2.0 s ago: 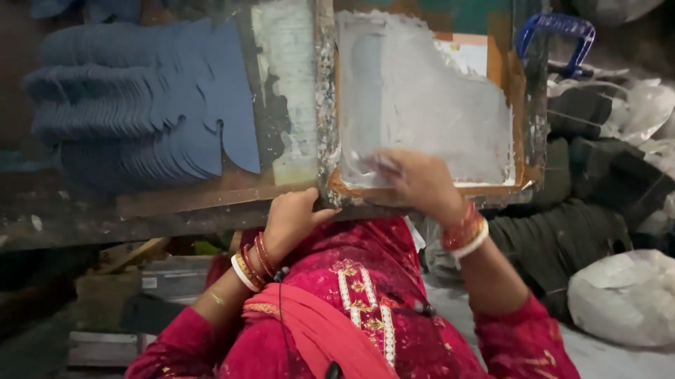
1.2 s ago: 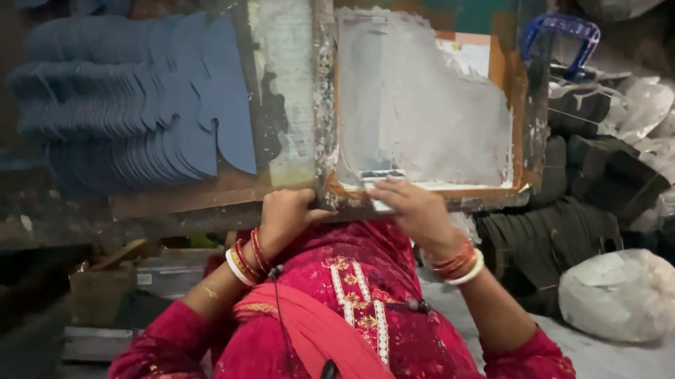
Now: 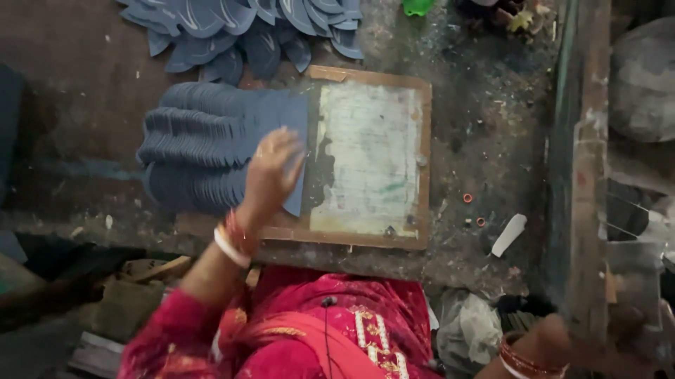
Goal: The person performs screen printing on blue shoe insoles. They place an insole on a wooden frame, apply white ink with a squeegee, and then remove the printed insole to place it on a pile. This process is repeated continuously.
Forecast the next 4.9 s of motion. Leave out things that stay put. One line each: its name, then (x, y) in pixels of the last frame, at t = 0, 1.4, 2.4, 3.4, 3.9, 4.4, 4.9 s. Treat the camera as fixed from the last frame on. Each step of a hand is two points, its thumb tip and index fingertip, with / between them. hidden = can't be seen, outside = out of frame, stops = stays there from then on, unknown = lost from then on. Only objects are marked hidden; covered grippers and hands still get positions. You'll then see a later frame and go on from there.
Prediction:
wooden screen printing frame: (580, 168) (486, 158) (476, 164) (578, 163) (593, 173) (594, 167) (620, 184)
small squeegee: (635, 279) (433, 234) (454, 245) (622, 287) (641, 289) (634, 285) (660, 279)
blue insole: hidden (284, 141) (284, 141) (284, 141) (266, 136) (357, 169) (412, 140)
left hand: (302, 151)/(298, 140) (380, 264)/(388, 252) (371, 266)/(353, 254) (301, 110)/(290, 80) (266, 203)/(271, 195) (373, 233)/(371, 224) (402, 210)/(411, 198)
right hand: (642, 311)/(655, 303) (431, 253)/(435, 235) (451, 261)/(442, 245) (619, 313)/(645, 319) (628, 324)/(629, 311) (635, 331)/(645, 313) (663, 316)/(668, 304)

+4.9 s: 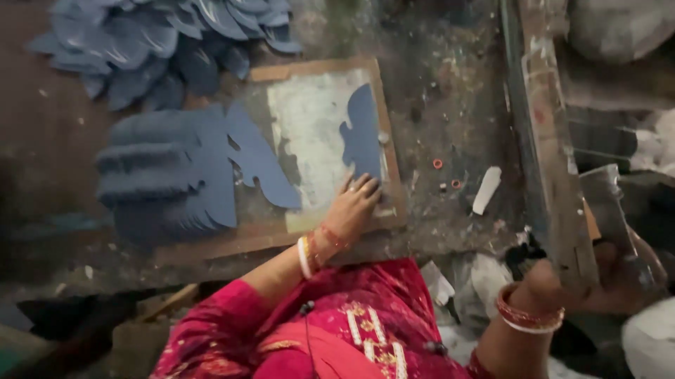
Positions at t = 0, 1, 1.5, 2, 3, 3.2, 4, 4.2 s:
wooden screen printing frame: (543, 126) (429, 123) (433, 135) (435, 131) (528, 114) (535, 123) (548, 147) (536, 141)
small squeegee: (601, 208) (412, 202) (371, 95) (417, 213) hidden hidden hidden hidden
blue insole: (258, 156) (258, 156) (258, 156) (258, 156) (258, 156) (206, 134) (342, 146) (344, 141)
left hand: (371, 201)/(378, 188) (354, 244)/(329, 244) (356, 254)/(332, 252) (358, 247)/(336, 246) (249, 58)/(244, 58) (274, 169)/(265, 156) (366, 222)/(373, 203) (366, 219)/(376, 206)
right hand: (609, 244)/(617, 231) (418, 203)/(420, 197) (376, 105)/(369, 91) (420, 228)/(409, 209) (593, 271)/(630, 248) (584, 267)/(624, 251) (582, 258)/(629, 256) (582, 247)/(615, 235)

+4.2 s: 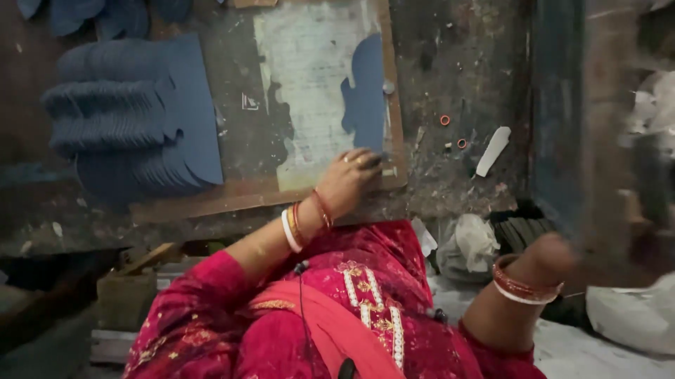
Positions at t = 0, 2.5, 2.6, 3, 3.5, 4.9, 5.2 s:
wooden screen printing frame: (585, 111) hidden hidden hidden (587, 67) (468, 85) (473, 83)
small squeegee: hidden hidden hidden hidden (654, 171) (454, 184) (460, 182)
blue insole: (197, 108) (197, 108) (197, 108) (168, 93) (291, 109) (365, 100) (365, 100)
left hand: (368, 184)/(380, 169) (199, 142)/(189, 99) (214, 179)/(209, 136) (206, 143)/(207, 136) (324, 176)/(330, 158) (364, 225)/(373, 215) (376, 226)/(382, 203)

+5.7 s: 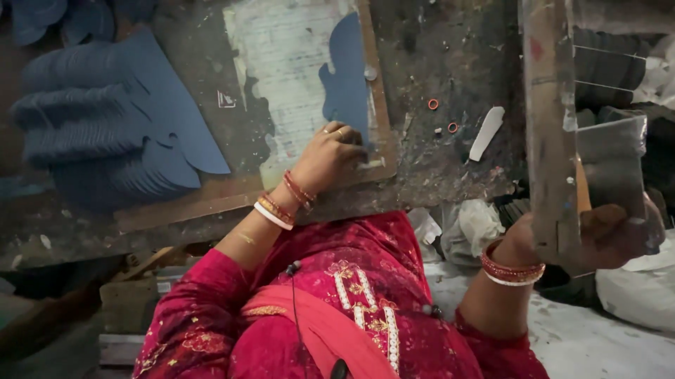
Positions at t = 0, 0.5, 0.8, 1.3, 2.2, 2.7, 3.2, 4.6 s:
wooden screen printing frame: (551, 105) (440, 71) (422, 62) (419, 67) (468, 52) (527, 35) (578, 21) (419, 66)
small squeegee: (612, 163) (431, 167) (401, 163) (342, 21) (511, 145) hidden hidden (357, 133)
blue insole: (346, 82) hidden hidden hidden (331, 89) (298, 46) hidden hidden
blue insole: (185, 102) (185, 102) (185, 102) (185, 102) (185, 102) (185, 102) (222, 102) hidden
left hand: (359, 165)/(364, 157) (341, 203)/(342, 194) (333, 208)/(308, 204) (330, 212)/(304, 208) (338, 173)/(346, 155) (266, 35)/(268, 23) (271, 171)/(266, 151) (333, 209)/(314, 204)
right hand: (621, 210)/(624, 190) (449, 176)/(457, 164) (405, 166)/(403, 155) (349, 34)/(339, 16) (466, 194)/(469, 175) unknown

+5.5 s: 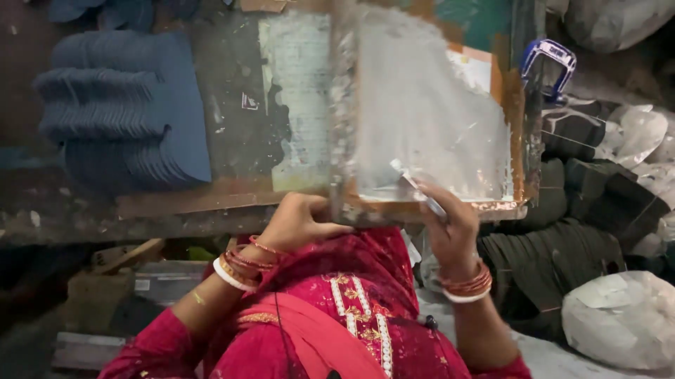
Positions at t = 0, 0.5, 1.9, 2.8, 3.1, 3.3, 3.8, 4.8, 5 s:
wooden screen printing frame: (435, 89) (546, 101) hidden (499, 117) (440, 97) (436, 88) (438, 100) (549, 111) (568, 105)
small squeegee: (418, 187) (606, 190) hidden (514, 192) (477, 166) (400, 184) (375, 56) (594, 190) hidden
blue insole: (188, 105) (188, 105) (338, 95) (363, 116) stops
left hand: (343, 228)/(336, 218) (331, 119)/(326, 102) (343, 174)/(354, 148) (372, 222)/(376, 218) (347, 221)/(321, 216) (345, 221)/(317, 215) (346, 227)/(318, 221) (334, 113)/(330, 91) (339, 99)/(347, 80)
right hand: (417, 202)/(415, 185) (587, 239)/(604, 216) unknown

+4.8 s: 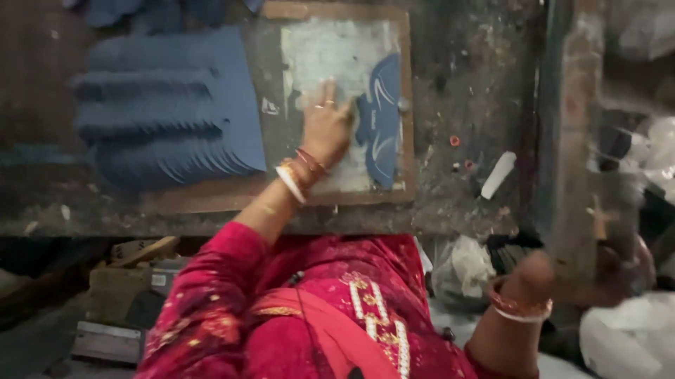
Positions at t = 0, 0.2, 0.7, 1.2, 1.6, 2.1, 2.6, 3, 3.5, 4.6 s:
wooden screen printing frame: (575, 126) (596, 123) (584, 118) (612, 132) (594, 146) (476, 125) (463, 116) (463, 111) (464, 112) (565, 116)
small squeegee: (617, 211) hidden hidden hidden hidden (444, 190) (431, 183) (406, 76) (392, 195) hidden
blue insole: (241, 100) (241, 100) (241, 100) (395, 61) (386, 109) hidden hidden hidden hidden hidden
left hand: (356, 115)/(354, 93) (363, 103)/(372, 85) (275, 161)/(268, 140) (391, 141)/(401, 123) (380, 190)/(393, 170) (357, 215)/(345, 212) (357, 220)/(348, 212) (363, 225)/(335, 220) (364, 225)/(333, 218) (213, 11)/(201, 9)
right hand: (584, 267)/(628, 247) (612, 286)/(656, 274) (599, 282)/(625, 263) (631, 261)/(649, 223) (618, 250)/(657, 262) (463, 205)/(458, 191) (435, 179)/(442, 178) (403, 80)/(401, 68) (399, 202)/(385, 190) (590, 278)/(614, 248)

